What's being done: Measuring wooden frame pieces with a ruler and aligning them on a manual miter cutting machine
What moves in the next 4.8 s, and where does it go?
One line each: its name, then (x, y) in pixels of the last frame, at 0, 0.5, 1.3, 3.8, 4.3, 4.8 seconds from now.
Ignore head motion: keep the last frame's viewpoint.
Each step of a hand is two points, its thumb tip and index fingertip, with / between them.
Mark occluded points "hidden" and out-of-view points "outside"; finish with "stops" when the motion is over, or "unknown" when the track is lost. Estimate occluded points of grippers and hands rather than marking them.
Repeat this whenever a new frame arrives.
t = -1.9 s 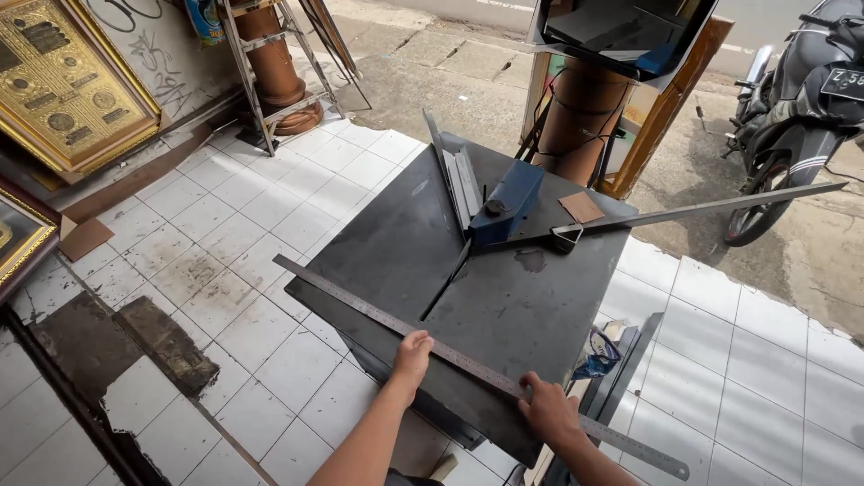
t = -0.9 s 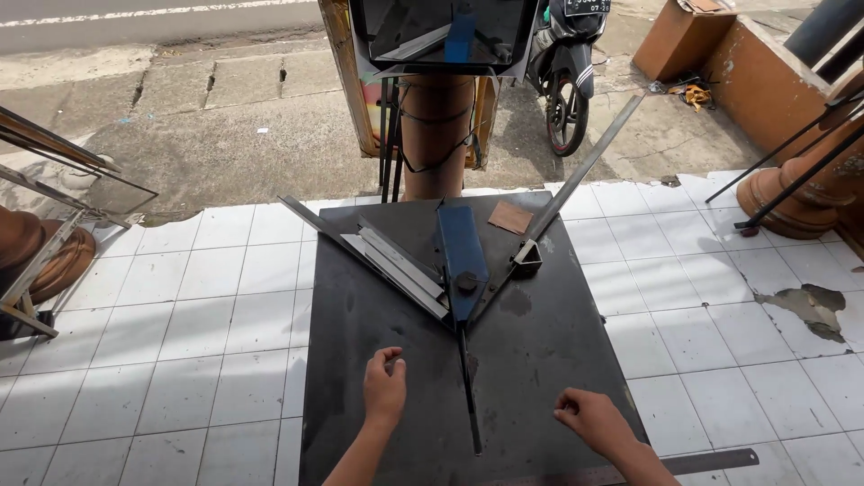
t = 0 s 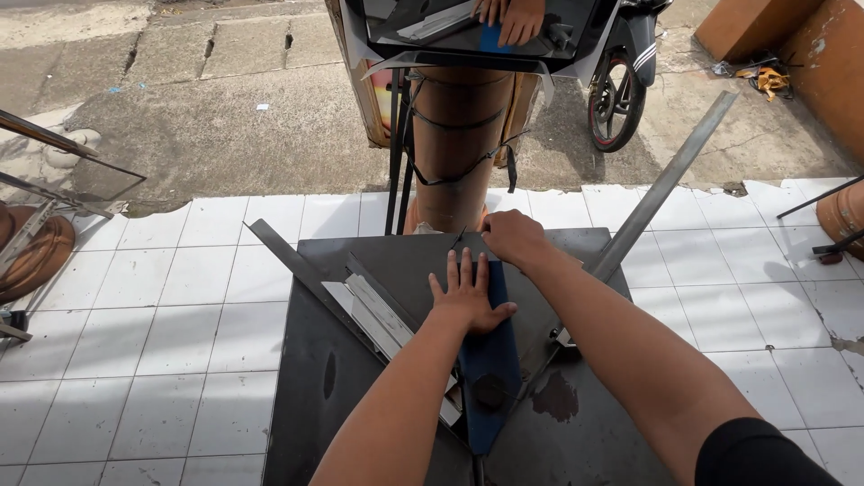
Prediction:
black sliding miter saw table top: (475, 452) (475, 452) (475, 440) outside stops
small black metal pin: (460, 238) (452, 239) hidden (567, 403) stops
left hand: (513, 304)/(481, 258) (514, 304)/(484, 258) (553, 373)/(529, 319) unknown
right hand: (487, 233)/(485, 233) (463, 234)/(451, 232) (542, 345)/(536, 330) unknown

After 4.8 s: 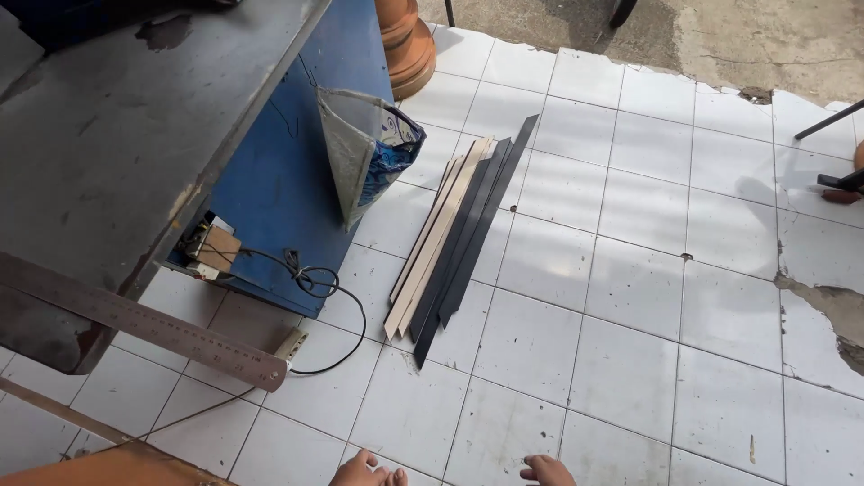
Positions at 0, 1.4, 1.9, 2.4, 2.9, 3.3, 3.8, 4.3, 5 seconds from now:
beige mitered frame strip: (440, 236) (448, 255) (478, 253) (691, 243) (681, 421) (107, 291) outside outside outside
bundle of beige frame strips: (424, 239) (435, 258) (466, 253) (667, 227) (793, 393) outside outside outside outside
left hand: (392, 449)/(380, 449) (437, 301)/(426, 294) (471, 275)/(444, 269) (689, 298)/(634, 262) unknown
right hand: (521, 428)/(516, 433) (433, 270)/(438, 276) (459, 270)/(468, 268) (652, 325)/(609, 315) outside (338, 113)/(371, 160) (38, 168)/(103, 234) outside outside/(5, 164)

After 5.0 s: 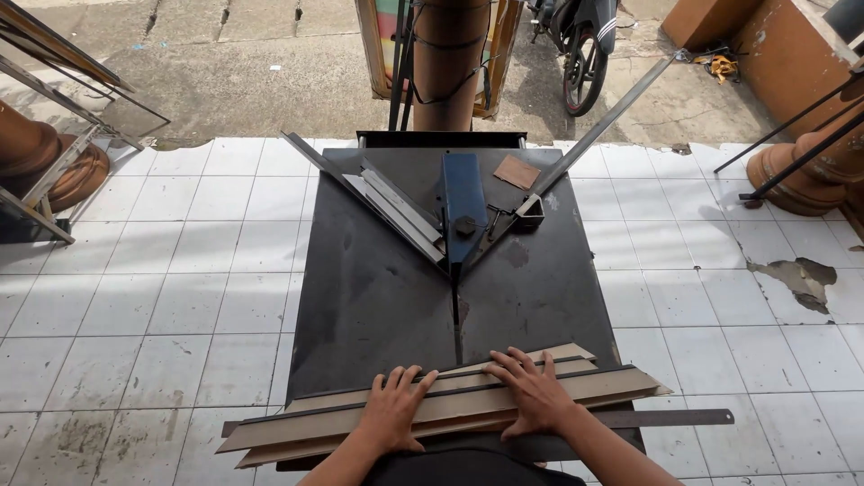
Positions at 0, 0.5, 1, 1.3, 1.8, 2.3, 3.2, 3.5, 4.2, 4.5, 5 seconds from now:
beige mitered frame strip: (445, 406) (450, 411) (409, 342) (374, 303) (323, 263) (338, 241) (354, 209) (355, 215) (352, 212) (354, 213) (357, 178)
bundle of beige frame strips: (452, 383) (456, 401) stops
black sliding miter saw table top: (455, 286) (455, 286) (455, 286) (455, 286) (455, 286) (455, 286) (455, 286) (455, 286) (455, 286) (459, 286) (455, 242)
left hand: (425, 450)/(435, 370) (426, 440)/(430, 392) (389, 356)/(395, 326) (355, 314)/(365, 287) (424, 320)/(387, 303) (421, 293)/(380, 266) (408, 258)/(376, 232) (418, 267)/(380, 236) (421, 269)/(381, 236) (420, 268)/(381, 236) (420, 231)/(382, 202)
right hand: (504, 435)/(485, 370) (503, 424)/(490, 386) (504, 369)/(498, 336) (506, 347)/(508, 319) (443, 333)/(440, 309) (522, 296)/(528, 280) (519, 294)/(527, 275) (519, 295)/(527, 274) (519, 294)/(527, 274) (519, 295)/(527, 275) (514, 255)/(520, 239)

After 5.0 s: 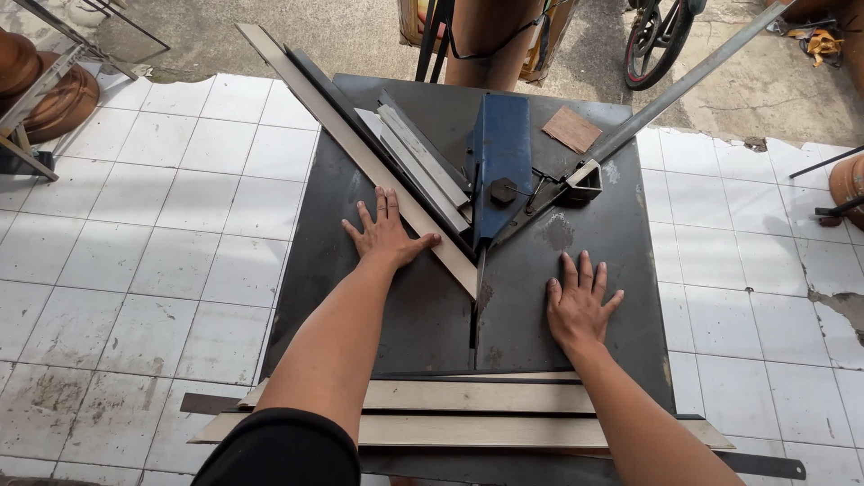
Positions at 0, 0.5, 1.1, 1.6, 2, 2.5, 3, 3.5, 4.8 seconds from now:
beige mitered frame strip: (360, 158) (354, 199) (351, 200) (363, 156) (353, 198) (348, 205) (340, 214) (349, 210) (354, 204)
black sliding miter saw table top: (481, 257) (479, 313) (477, 315) (483, 255) (478, 315) stops
left hand: (437, 238)/(392, 193) (434, 285)/(387, 234) (432, 287)/(386, 236) (437, 239)/(393, 194) (436, 295)/(424, 260) (421, 318)/(437, 284) (410, 314)/(414, 305) (442, 314)/(437, 290) (433, 294)/(389, 250)
right hand: (554, 281)/(565, 260) (557, 329)/(568, 305) (556, 330)/(568, 306) (555, 281)/(567, 260) (555, 328)/(569, 304) stops

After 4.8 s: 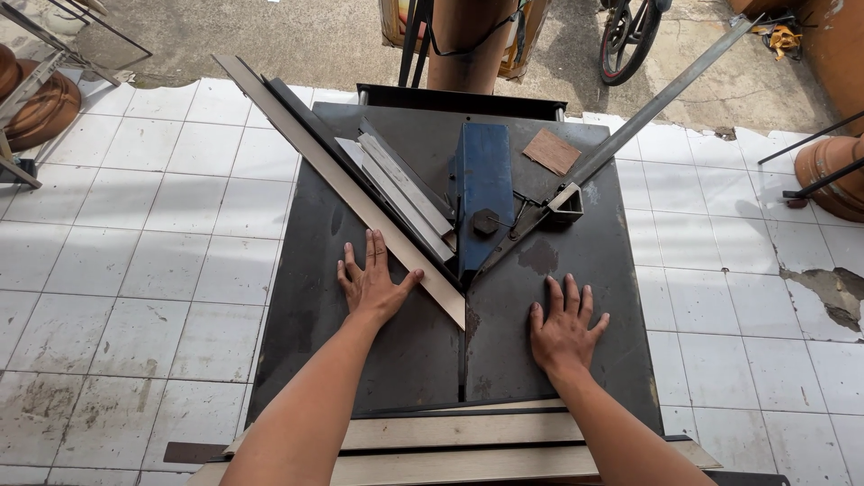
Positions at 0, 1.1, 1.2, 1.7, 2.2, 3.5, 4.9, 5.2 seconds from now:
beige mitered frame strip: (343, 189) (342, 189) (343, 183) (351, 143) (342, 189) stops
black sliding miter saw table top: (464, 292) (466, 293) (467, 286) (469, 230) (466, 292) (467, 284) stops
left hand: (422, 273)/(377, 233) (422, 272)/(377, 234) (423, 267)/(379, 229) (424, 220)/(383, 184) (421, 271)/(378, 231) (423, 267)/(391, 227) (413, 288)/(422, 262) (409, 264)/(385, 232)
right hand: (538, 306)/(549, 282) (536, 307)/(549, 282) (536, 301)/(549, 277) (532, 253)/(545, 232) (536, 306)/(549, 282) stops

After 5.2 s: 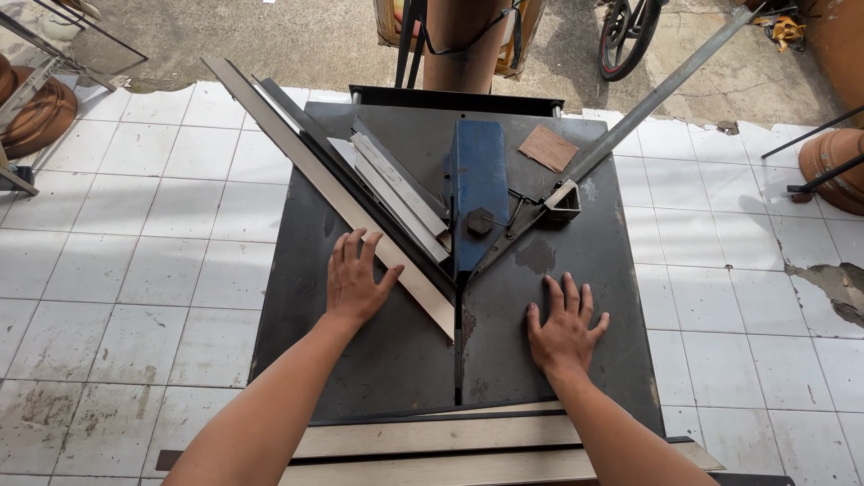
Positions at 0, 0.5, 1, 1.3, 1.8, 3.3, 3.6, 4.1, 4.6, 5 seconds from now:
left hand: (402, 271)/(377, 238) (404, 258)/(362, 219) (404, 265)/(361, 227) (401, 262)/(358, 225) (402, 264)/(359, 227) (418, 297)/(413, 258) (403, 299)/(421, 260) (392, 287)/(402, 276) (416, 286)/(416, 264) (393, 260)/(356, 227)

